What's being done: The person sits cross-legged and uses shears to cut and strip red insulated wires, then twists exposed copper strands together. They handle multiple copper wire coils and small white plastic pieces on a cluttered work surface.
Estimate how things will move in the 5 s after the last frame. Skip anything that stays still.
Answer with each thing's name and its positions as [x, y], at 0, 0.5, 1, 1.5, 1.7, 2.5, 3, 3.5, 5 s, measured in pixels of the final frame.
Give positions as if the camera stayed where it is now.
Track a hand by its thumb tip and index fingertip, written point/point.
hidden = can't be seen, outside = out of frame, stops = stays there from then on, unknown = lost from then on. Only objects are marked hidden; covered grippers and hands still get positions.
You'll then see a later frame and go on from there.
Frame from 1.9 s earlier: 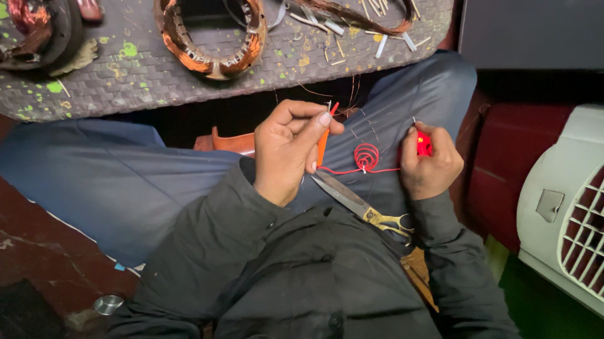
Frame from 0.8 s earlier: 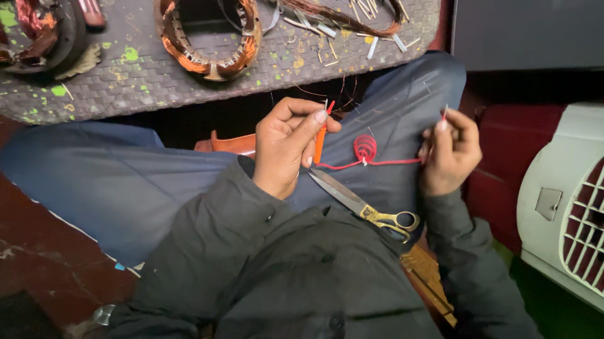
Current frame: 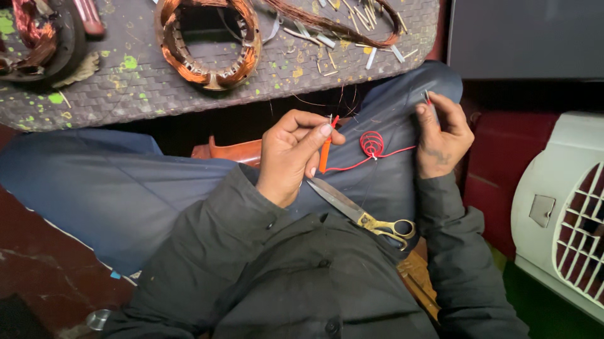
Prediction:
orange and white test probes with coiled red lead: [373, 149] [373, 147] [376, 145] [377, 146] [378, 147] [376, 154] [382, 192] [346, 162] outside
right hand: [419, 106]/[431, 95] [417, 104]/[426, 97] [428, 101]/[429, 104] [431, 102]/[430, 104] [432, 102]/[431, 104] [450, 108]/[443, 103] [462, 176]/[487, 152] [335, 164]/[347, 157] outside

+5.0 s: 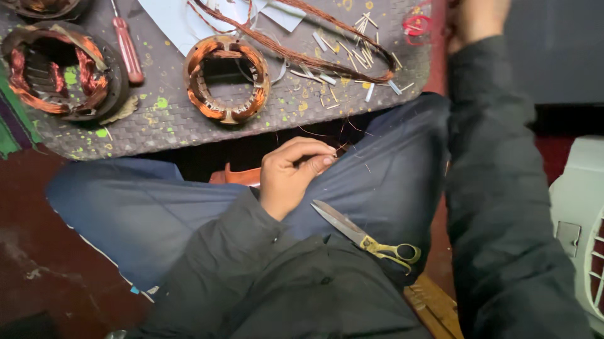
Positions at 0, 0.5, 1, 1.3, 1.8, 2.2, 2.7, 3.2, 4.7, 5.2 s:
orange and white test probes with coiled red lead: [419, 26] [406, 18] [391, 8] stops
thin copper wire strands: [351, 149] [354, 138] [359, 138] [381, 150] [410, 143] [395, 147] [384, 155] stops
left hand: [330, 159]/[330, 151] [335, 156]/[335, 147] [337, 150]/[337, 140] [364, 148]/[365, 138] [407, 142]/[403, 135] [385, 150]/[389, 141] [376, 157]/[379, 148] [375, 155]/[377, 149] [379, 160]/[379, 154] [379, 161]/[376, 157]

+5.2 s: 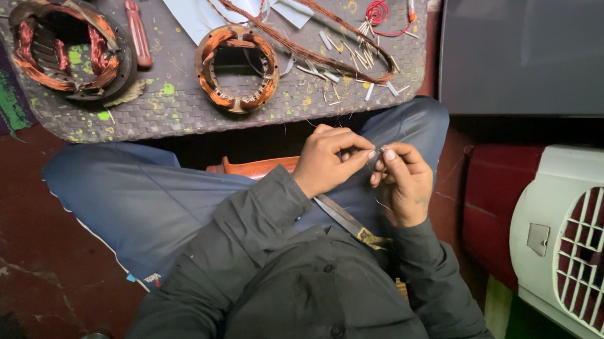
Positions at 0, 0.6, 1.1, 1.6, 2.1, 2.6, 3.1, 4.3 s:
thin copper wire strands: [378, 151] [379, 153] [379, 153] [381, 155] [379, 153] [377, 153] [380, 159] [380, 164]
left hand: [372, 157]/[369, 153] [373, 157]/[369, 154] [373, 158]/[370, 155] [372, 159]/[375, 139] [369, 159]/[371, 153] [366, 158]/[367, 154] [371, 163]/[371, 159] [367, 166]/[370, 161]
right hand: [390, 154]/[384, 150] [392, 152]/[390, 150] [392, 152]/[391, 150] [391, 153]/[391, 151] [387, 156]/[384, 154] [400, 154]/[405, 141] [385, 163]/[386, 158] [392, 165]/[405, 154]

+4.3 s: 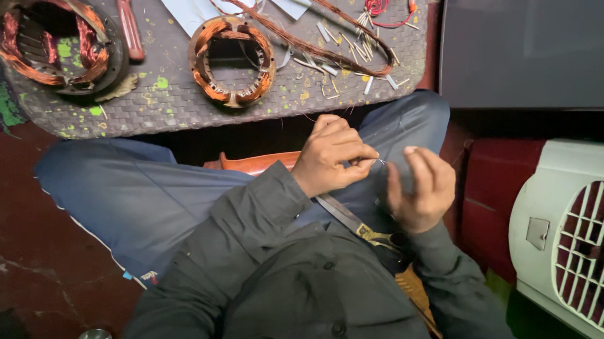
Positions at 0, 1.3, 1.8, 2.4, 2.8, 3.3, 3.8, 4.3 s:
right hand: [392, 161]/[406, 150] [400, 161]/[409, 149] [398, 160]/[390, 156] [398, 163]/[390, 163] [388, 165]/[385, 164] [384, 166]/[388, 161] [387, 164]/[394, 158] [392, 157]/[385, 165]

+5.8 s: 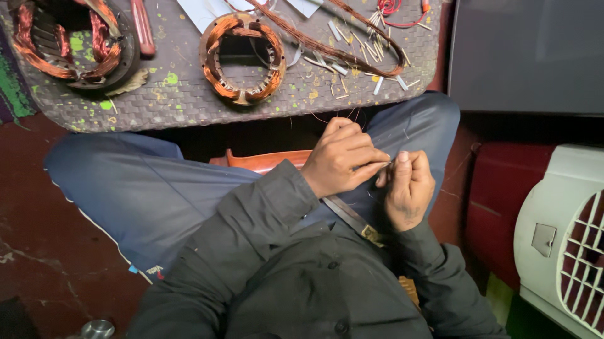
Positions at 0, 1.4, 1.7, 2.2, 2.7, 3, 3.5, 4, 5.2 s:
brass-handled shears: [365, 230] [374, 232] [388, 254] [387, 266] [405, 211] [398, 202] [437, 210] [435, 228] outside
thin copper wire strands: [391, 163] [382, 136] [382, 134] [379, 132] [380, 136] [376, 137] [374, 136] [372, 129] [373, 131]
left hand: [382, 165]/[384, 158] [374, 138]/[377, 129] [372, 136]/[376, 127] [371, 134]/[373, 124] [371, 140]/[375, 132] [369, 141]/[373, 133] [367, 138]/[370, 127] [366, 134]/[366, 117] [373, 130]/[373, 106]
right hand: [404, 154]/[394, 167] [402, 261]/[394, 231] [404, 273]/[408, 254] [398, 300]/[394, 268] [388, 244]/[409, 200] [381, 231]/[402, 190] [410, 237]/[438, 207] [417, 244]/[442, 217] [464, 23]/outside

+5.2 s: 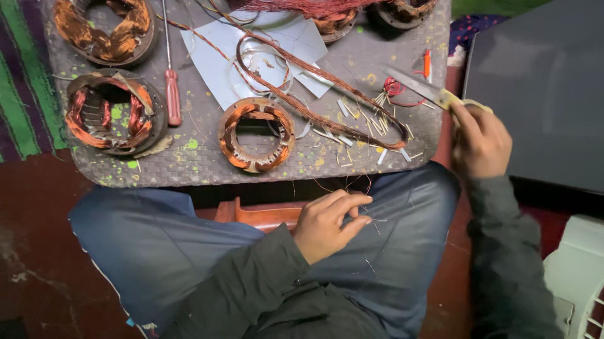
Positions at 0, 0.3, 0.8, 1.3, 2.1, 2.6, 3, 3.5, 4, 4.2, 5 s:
brass-handled shears: [444, 99] [417, 47] [421, 52] [412, 75] stops
orange and white test probes with coiled red lead: [397, 87] [397, 87] [397, 87] [399, 94] [409, 105] [404, 120] [412, 121] [422, 135] [455, 154] [387, 225] [346, 213]
thin copper wire strands: [370, 217] [372, 223] [380, 224] [380, 224] [368, 220] [354, 214] [346, 207] [351, 202] [361, 204] [360, 196] [343, 188]
left hand: [367, 222]/[367, 202] [376, 239]/[377, 217] [380, 282]/[403, 271] [368, 270]/[390, 257] [338, 223]/[339, 215] [315, 203]/[320, 199] [314, 195]/[321, 191] [331, 196]/[333, 188] [344, 201]/[348, 196] [349, 201]/[349, 194] [336, 197]/[337, 187]
right hand: [460, 123]/[456, 104] [442, 64]/[426, 50] [429, 61]/[420, 49] [420, 73]/[440, 82] [428, 96]/[434, 96] [416, 102]/[420, 104] [434, 102]/[444, 100] [434, 109]/[438, 104] [487, 134]/[485, 118] [412, 206]/[407, 191] [354, 210]/[356, 193]

